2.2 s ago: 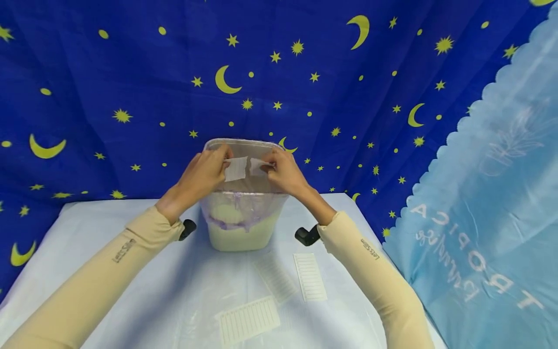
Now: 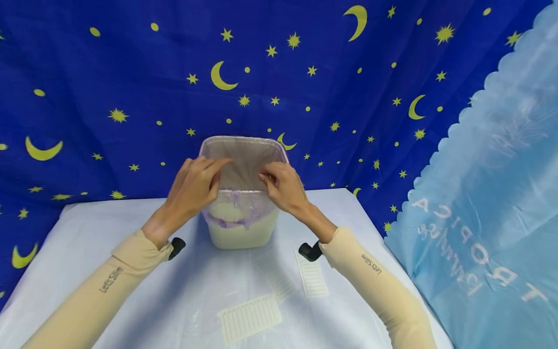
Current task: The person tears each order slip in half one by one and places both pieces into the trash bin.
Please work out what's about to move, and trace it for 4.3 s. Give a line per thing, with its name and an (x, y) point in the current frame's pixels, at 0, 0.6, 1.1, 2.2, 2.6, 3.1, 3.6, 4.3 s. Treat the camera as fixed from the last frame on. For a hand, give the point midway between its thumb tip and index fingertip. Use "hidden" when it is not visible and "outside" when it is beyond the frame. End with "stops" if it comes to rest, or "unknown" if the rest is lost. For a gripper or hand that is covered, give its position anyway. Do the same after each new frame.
white lined order slip: (250, 319) (250, 319) (250, 319) (245, 317) (241, 311) (237, 293) (239, 288) (236, 282)
left hand: (223, 165) (222, 220) (235, 274) (235, 320) (235, 312) (231, 289) (232, 281) (224, 272)
right hand: (258, 177) (263, 221) (247, 276) (246, 311) (241, 305) (237, 283) (240, 275) (239, 270)

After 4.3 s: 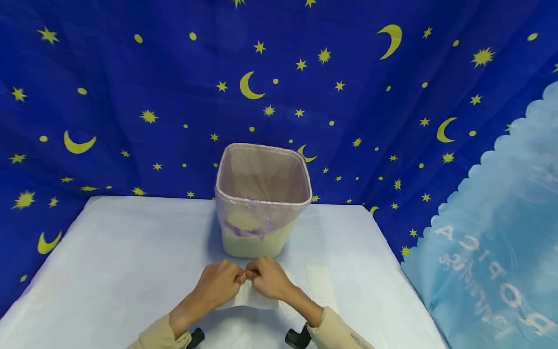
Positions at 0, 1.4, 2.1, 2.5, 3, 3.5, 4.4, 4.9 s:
white lined order slip: (248, 294) (254, 280) (257, 282) (254, 287) (253, 285) (257, 284) stops
left hand: (236, 280) (246, 278) (246, 279) (249, 290) (251, 284) (252, 282) (256, 291) (256, 290)
right hand: (250, 280) (254, 271) (252, 271) (250, 288) (252, 282) (254, 282) (259, 287) (261, 284)

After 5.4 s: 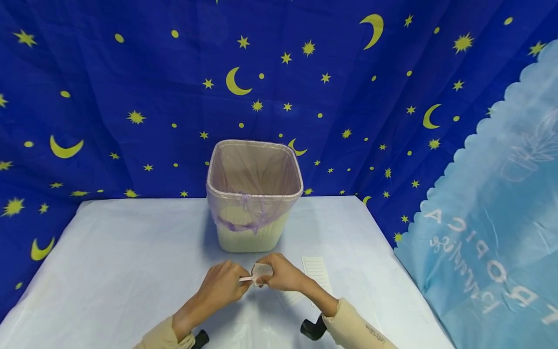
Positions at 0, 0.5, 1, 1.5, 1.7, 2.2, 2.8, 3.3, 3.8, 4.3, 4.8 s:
white lined order slip: (255, 275) (253, 277) (257, 275) (257, 275) (258, 268) (258, 252) (259, 219) (261, 177) (259, 171) (252, 181) (253, 186)
left hand: (249, 283) (250, 285) (251, 281) (249, 281) (244, 279) (246, 255) (244, 215) (250, 169) (242, 161) (239, 173) (238, 176)
right hand: (253, 281) (253, 279) (256, 277) (261, 273) (262, 268) (262, 245) (269, 216) (270, 171) (270, 161) (264, 172) (262, 179)

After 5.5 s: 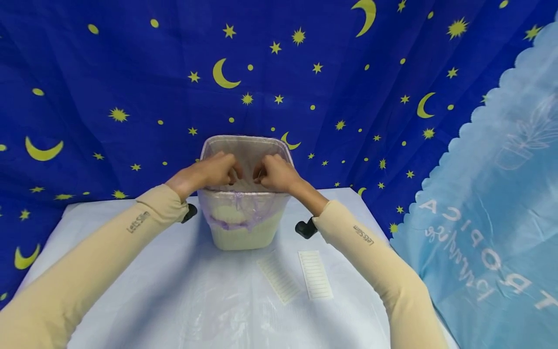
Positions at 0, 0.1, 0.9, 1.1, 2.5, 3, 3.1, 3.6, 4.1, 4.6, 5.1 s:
left hand: (233, 178) (234, 177) (249, 206) (256, 223) (277, 265) (281, 266) (282, 266) (282, 271) (278, 275) (278, 273) (272, 273)
right hand: (255, 181) (254, 179) (252, 217) (256, 230) (281, 262) (283, 265) (283, 266) (282, 273) (281, 280) stops

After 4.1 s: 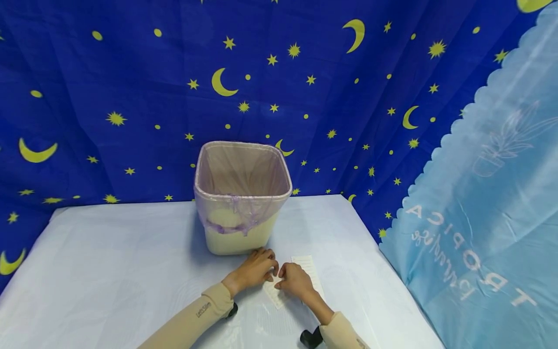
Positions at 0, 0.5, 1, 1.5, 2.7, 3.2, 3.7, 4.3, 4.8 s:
white lined order slip: (274, 285) (275, 284) (271, 282) (258, 285) (241, 280) (239, 275) stops
left hand: (272, 279) (272, 277) (266, 276) (253, 282) (235, 273) (232, 268) (231, 267) (232, 263) (237, 268)
right hand: (276, 283) (276, 280) (276, 283) (263, 282) (242, 273) (240, 265) (243, 262) (240, 258) (237, 265)

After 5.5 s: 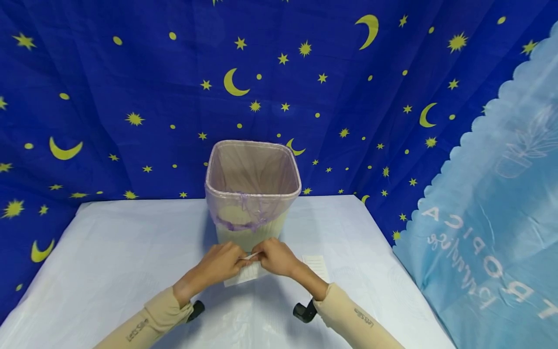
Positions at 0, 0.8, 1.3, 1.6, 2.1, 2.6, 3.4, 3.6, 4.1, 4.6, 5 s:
left hand: (241, 267) (242, 272) (241, 273) (240, 271) (240, 270) (242, 279) (241, 274) (240, 272) (244, 273) (245, 276) (245, 272)
right hand: (251, 259) (252, 265) (250, 266) (248, 262) (251, 265) (254, 276) (247, 266) (245, 265) (257, 272) (252, 272) (251, 267)

